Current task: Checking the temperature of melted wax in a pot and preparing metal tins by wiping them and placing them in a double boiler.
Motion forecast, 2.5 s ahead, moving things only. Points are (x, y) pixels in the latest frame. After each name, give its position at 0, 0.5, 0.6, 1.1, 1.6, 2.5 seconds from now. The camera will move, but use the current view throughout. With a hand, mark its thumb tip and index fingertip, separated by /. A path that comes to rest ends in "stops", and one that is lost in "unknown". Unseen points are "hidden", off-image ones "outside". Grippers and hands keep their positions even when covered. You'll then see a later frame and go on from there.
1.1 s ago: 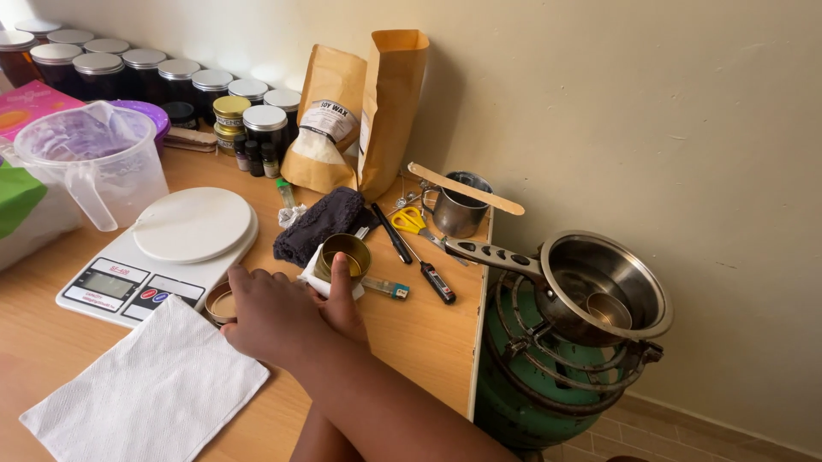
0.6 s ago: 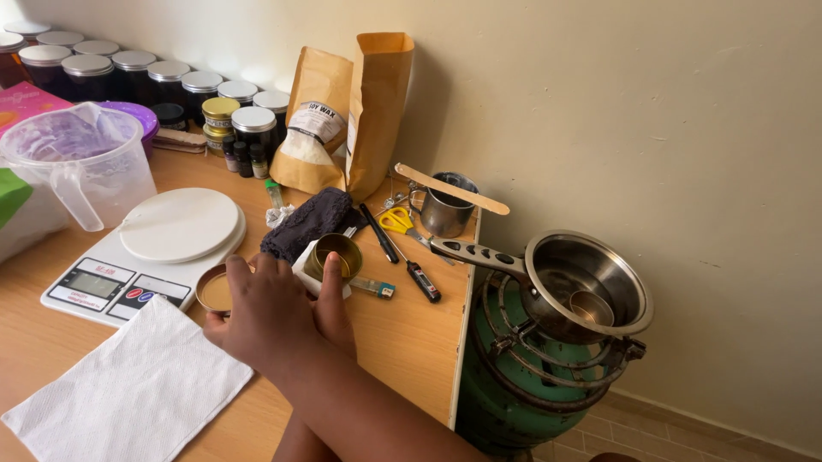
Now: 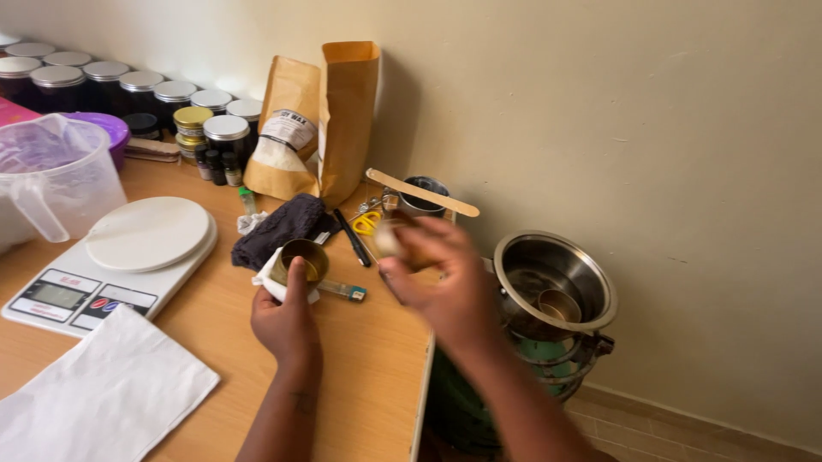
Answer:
shallow gold tin lid: (396, 240) (560, 253) (558, 258) (539, 267) (520, 267) (531, 270)
silver-rimmed tin lid: hidden (575, 252) (574, 255) hidden hidden (568, 272)
right hand: (384, 262)/(399, 227) (570, 270)/(576, 233) (569, 273)/(575, 230) (532, 285)/(529, 254) (518, 280)/(519, 263) (576, 273)/(573, 274)

